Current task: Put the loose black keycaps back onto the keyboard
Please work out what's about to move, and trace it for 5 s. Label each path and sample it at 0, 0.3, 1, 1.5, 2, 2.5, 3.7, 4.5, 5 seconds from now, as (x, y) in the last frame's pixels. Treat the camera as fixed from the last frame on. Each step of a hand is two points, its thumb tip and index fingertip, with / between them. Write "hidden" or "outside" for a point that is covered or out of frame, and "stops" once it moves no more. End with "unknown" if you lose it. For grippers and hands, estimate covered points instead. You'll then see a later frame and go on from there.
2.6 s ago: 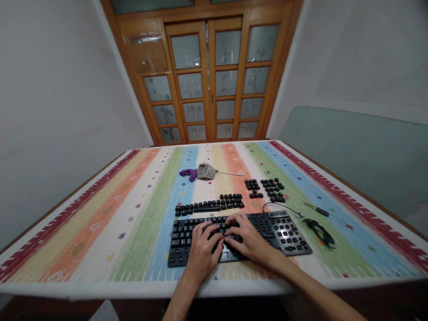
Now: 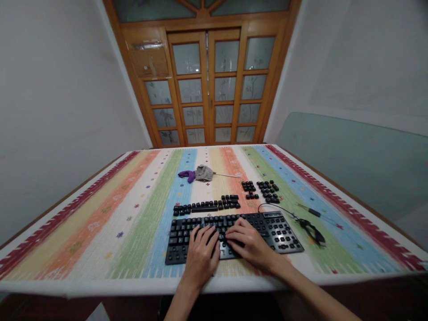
small black keycap: (223, 197) (223, 197) (223, 197) (223, 197) (223, 197) (223, 197) (224, 197) (231, 234) (231, 232)
left hand: (216, 242)/(221, 235) (218, 242)/(224, 236) (222, 239)/(228, 236) (222, 238)/(227, 236) (222, 236)/(226, 236) (222, 238)/(226, 236) (220, 246)/(224, 238) (227, 242)/(232, 236) (228, 239)/(233, 234)
right hand: (228, 240)/(224, 242) (229, 239)/(224, 241) (229, 240)/(224, 240) (229, 239)/(223, 240) (229, 234)/(227, 237) (229, 235)/(226, 238) (225, 197)/(223, 198) (235, 238)/(229, 234) (236, 237)/(229, 235)

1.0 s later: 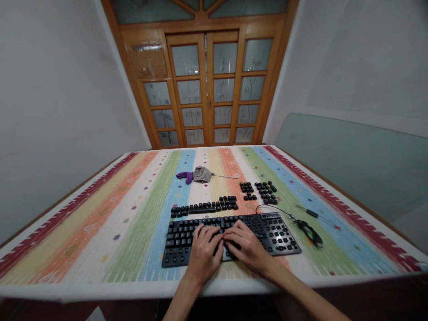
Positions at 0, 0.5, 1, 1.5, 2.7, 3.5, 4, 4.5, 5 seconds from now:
small black keycap: (221, 199) (221, 199) (221, 199) (221, 199) (222, 198) (228, 236) stops
right hand: (227, 242)/(221, 242) (226, 241)/(221, 242) (227, 236)/(224, 239) (226, 237)/(224, 240) (223, 198)/(221, 199) (233, 240)/(226, 235) (233, 239)/(227, 237) stops

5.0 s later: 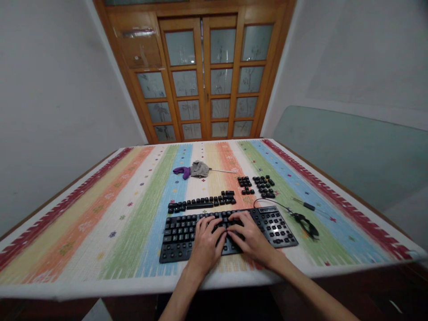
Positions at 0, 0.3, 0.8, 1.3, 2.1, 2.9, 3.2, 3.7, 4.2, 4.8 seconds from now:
small black keycap: (223, 193) (223, 193) (223, 193) (223, 193) (223, 192) (234, 230) stops
left hand: (223, 233)/(227, 231) (223, 233)/(228, 232) (222, 234)/(228, 233) (222, 245)/(227, 238) (222, 248)/(227, 243) (223, 241)/(228, 236) (226, 237)/(232, 232) stops
right hand: (230, 231)/(226, 232) (230, 231)/(227, 232) (229, 233)/(226, 234) (229, 197)/(227, 196) (223, 191)/(223, 192) (236, 230)/(234, 230) (235, 233)/(230, 233) stops

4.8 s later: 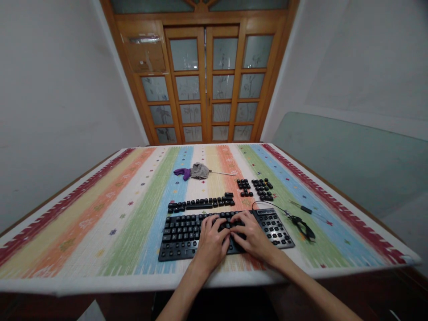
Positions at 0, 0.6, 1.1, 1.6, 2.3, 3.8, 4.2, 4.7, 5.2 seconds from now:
wide black Enter keycap: (229, 194) (229, 194) (229, 192) (238, 221) (241, 229) (240, 231) stops
left hand: (226, 235)/(232, 232) (220, 246)/(226, 240) (220, 244)/(226, 240) (228, 235)/(233, 227) (234, 233)/(238, 232) (234, 235)/(239, 235) (234, 237)/(240, 237) (170, 201)/(173, 199) (168, 208)/(173, 205)
right hand: (233, 232)/(229, 235) (235, 194)/(231, 192) (233, 193)/(231, 193) (247, 224)/(242, 223) (246, 233)/(240, 234) (246, 233)/(240, 234) (246, 232)/(239, 234) (241, 227)/(237, 229) (225, 222)/(221, 224)

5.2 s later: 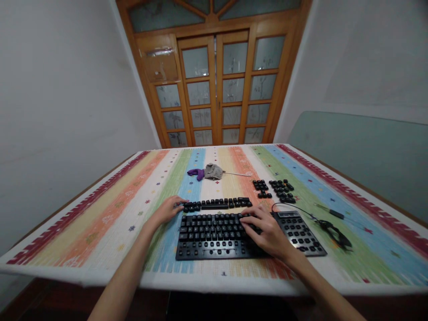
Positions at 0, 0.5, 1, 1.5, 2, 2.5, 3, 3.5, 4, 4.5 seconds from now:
wide black Shift keycap: (187, 204) (182, 202) (183, 238) (183, 244) stops
left hand: (183, 207)/(188, 204) (177, 206)/(181, 204) (176, 242)/(182, 236) (176, 246)/(180, 243) (177, 248)/(181, 245) (176, 247)/(180, 244) (177, 247)/(182, 245) (180, 248)/(182, 247) stops
right hand: (245, 223)/(240, 224) (226, 225)/(221, 228) (190, 245)/(191, 243) (190, 248)/(188, 245) (188, 248)/(189, 247) (188, 245)/(188, 246) (189, 246)/(190, 248) stops

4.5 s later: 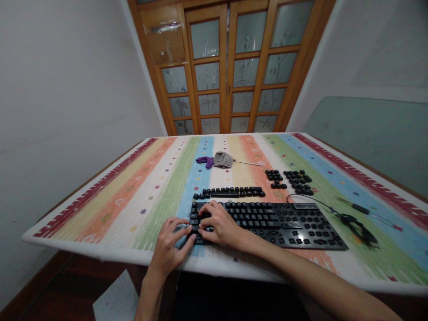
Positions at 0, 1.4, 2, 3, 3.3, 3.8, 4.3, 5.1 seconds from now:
small black keycap: (205, 191) (205, 191) (205, 191) (205, 191) (204, 190) (202, 213) (202, 228) (202, 228)
right hand: (199, 232)/(202, 234) (199, 231)/(199, 229) (198, 231)/(201, 234) (204, 190)/(204, 190) (204, 190)/(204, 190) (204, 215)/(203, 215) (205, 231)/(203, 230) (205, 232)/(204, 233)

